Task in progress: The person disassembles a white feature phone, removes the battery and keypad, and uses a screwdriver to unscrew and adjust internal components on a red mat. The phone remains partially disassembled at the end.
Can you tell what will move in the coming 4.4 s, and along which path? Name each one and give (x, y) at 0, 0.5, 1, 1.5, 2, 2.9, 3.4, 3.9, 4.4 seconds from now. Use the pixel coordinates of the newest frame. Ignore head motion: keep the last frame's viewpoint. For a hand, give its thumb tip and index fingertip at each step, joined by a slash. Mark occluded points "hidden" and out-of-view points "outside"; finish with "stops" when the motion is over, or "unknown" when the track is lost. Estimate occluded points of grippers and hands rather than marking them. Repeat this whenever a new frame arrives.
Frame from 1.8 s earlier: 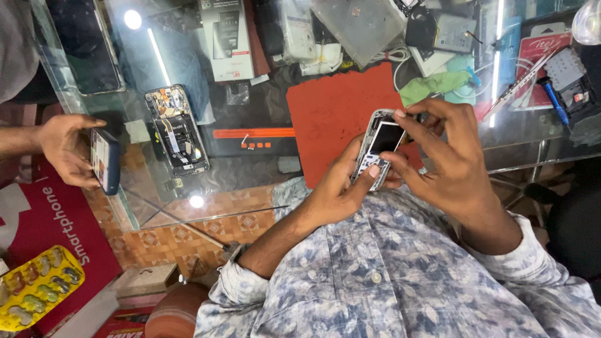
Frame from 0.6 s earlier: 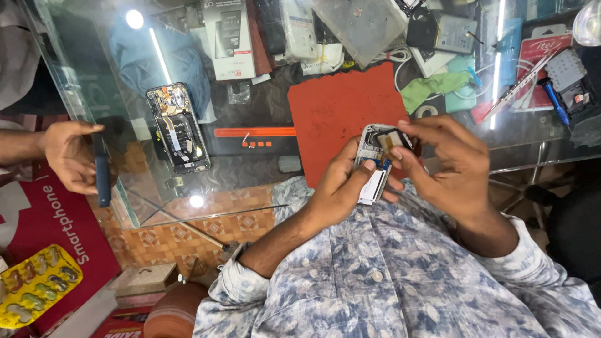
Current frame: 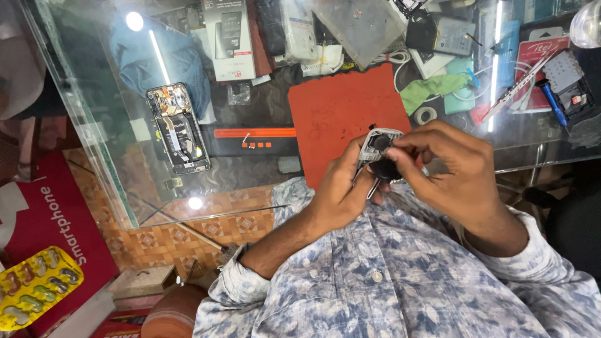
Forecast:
left hand: (372, 164)/(382, 139) (373, 161)/(380, 134) (368, 161)/(383, 146) (371, 161)/(382, 150) (370, 158)/(381, 151) (366, 160)/(384, 145) (366, 156)/(379, 145) (365, 153)/(375, 133) (366, 153)/(377, 141)
right hand: (393, 154)/(400, 142) (382, 151)/(380, 137) (384, 149)/(385, 136) (381, 152)/(387, 141) (378, 151)/(386, 144) (378, 153)/(390, 144) (381, 149)/(376, 126) (367, 151)/(364, 133) (365, 143)/(375, 130)

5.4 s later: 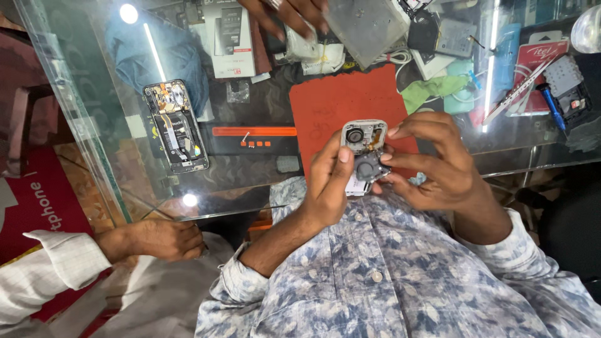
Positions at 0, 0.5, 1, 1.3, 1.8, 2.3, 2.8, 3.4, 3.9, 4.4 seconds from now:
white feature phone: (362, 158) (365, 159) (371, 165) (371, 165) (366, 162) (373, 165) (371, 168) (365, 163) (351, 142) (328, 132)
left hand: (345, 150)/(374, 133) (360, 164)/(371, 133) (368, 174)/(376, 138) (374, 177)/(374, 137) (340, 168)/(374, 128) (368, 160)/(382, 145) (363, 161)/(381, 150) (361, 150)/(378, 144) (351, 132)/(361, 121) (329, 118)/(334, 108)
right hand: (381, 174)/(389, 157) (377, 177)/(385, 144) (391, 150)/(395, 134) (388, 145)/(392, 135) (384, 164)/(391, 140) (392, 148)/(392, 142) (382, 156)/(380, 137) (378, 144)/(371, 125) (362, 127)/(356, 111) (344, 90)/(340, 59)

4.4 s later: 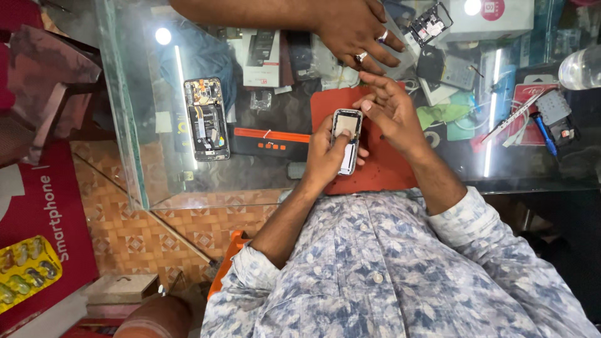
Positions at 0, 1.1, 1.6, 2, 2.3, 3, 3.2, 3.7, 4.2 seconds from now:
white feature phone: (345, 142) (354, 132) (349, 130) (347, 130) (349, 134) (327, 145) (328, 143) (327, 133) (323, 131)
black phone front cover with gray keypad: (558, 117) (558, 117) (558, 117) (562, 98) (555, 95) (419, 100) (392, 97) (380, 109) (426, 76)
left hand: (347, 129)/(352, 121) (355, 121)/(361, 110) (351, 118)/(356, 113) (349, 118)/(354, 114) (350, 123)/(355, 118) (328, 133)/(334, 126) (329, 131)/(334, 124) (328, 121)/(333, 112) (325, 121)/(327, 112)
right hand: (364, 104)/(363, 77) (365, 130)/(363, 108) (547, 125)/(562, 117) (523, 126)/(544, 120) (535, 121)/(554, 113) (421, 115)/(432, 102) (399, 114)/(408, 101) (398, 124)/(399, 115) (443, 101)/(449, 90)

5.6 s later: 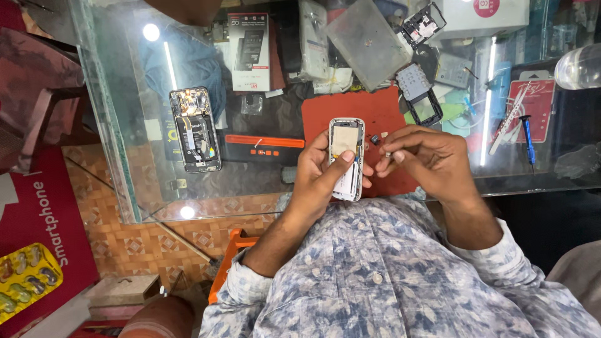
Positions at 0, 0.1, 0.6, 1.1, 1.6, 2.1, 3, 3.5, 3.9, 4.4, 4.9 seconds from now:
white feature phone: (346, 159) (347, 159) (352, 160) (353, 153) (356, 151) (357, 153) (357, 150) (356, 149) (357, 152) stops
left hand: (350, 152)/(355, 141) (351, 151)/(356, 141) (356, 153)/(361, 139) (359, 152)/(357, 130) (364, 152)/(359, 128) (363, 155)/(358, 131) (365, 155)/(360, 130) (363, 154)/(357, 130) (363, 156)/(358, 132) (362, 158)/(363, 137) (362, 155)/(363, 138)
right hand: (397, 154)/(388, 148) (395, 158)/(390, 149) (393, 164)/(392, 156) (385, 158)/(387, 144) (378, 153)/(380, 141) (381, 153)/(378, 145) (377, 151)/(380, 145) (376, 151)/(380, 144) (378, 151)/(381, 145) (377, 157)/(383, 151) (381, 155)/(380, 147)

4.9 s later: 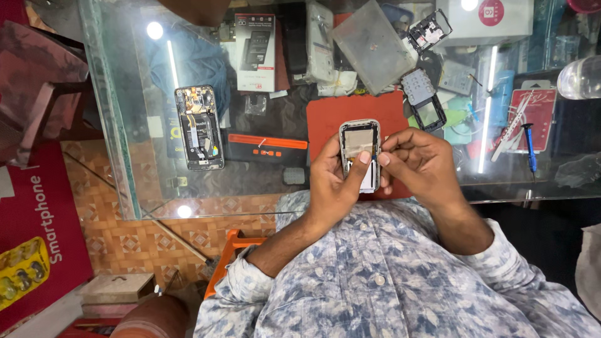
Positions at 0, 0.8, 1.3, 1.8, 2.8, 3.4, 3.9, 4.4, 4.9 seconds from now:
left hand: (367, 156)/(368, 139) (368, 155)/(367, 136) (365, 152)/(364, 134) (357, 147)/(355, 134) (354, 145)/(359, 128) (378, 169)/(364, 116) (367, 146)/(357, 124) (361, 143)/(343, 124) (371, 151)/(343, 116)
right hand: (385, 157)/(384, 149) (384, 154)/(387, 148) (405, 150)/(405, 151) (394, 166)/(384, 163) (368, 193)/(387, 177) (392, 174)/(393, 173) (384, 176)/(389, 162) (377, 181)/(380, 165) (377, 173)/(378, 169)

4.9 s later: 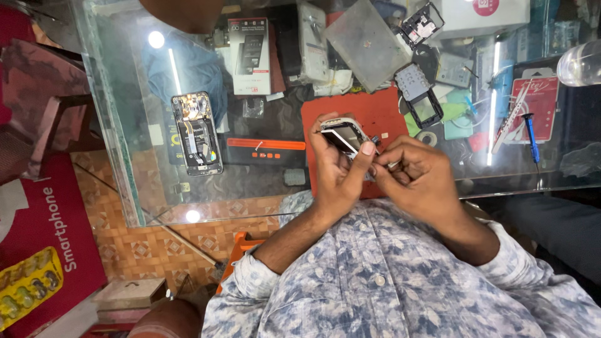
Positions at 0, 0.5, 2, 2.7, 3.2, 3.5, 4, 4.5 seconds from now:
white feature phone: (349, 146) (353, 145) (356, 132) (363, 138) (354, 145) (364, 129) (361, 123) (361, 128)
left hand: (368, 147)/(338, 113) (373, 147)/(346, 114) (357, 140)/(344, 114) (365, 153)/(354, 121) (367, 149)/(361, 132) (368, 152)/(376, 125) (364, 146)/(372, 122) (366, 145)/(368, 118)
right hand: (376, 169)/(377, 165) (378, 159)/(382, 161) (391, 148)/(388, 161) (387, 160)/(384, 165) (377, 167)/(374, 162) (387, 156)/(381, 168) (389, 160)/(379, 163) (375, 166)/(372, 160)

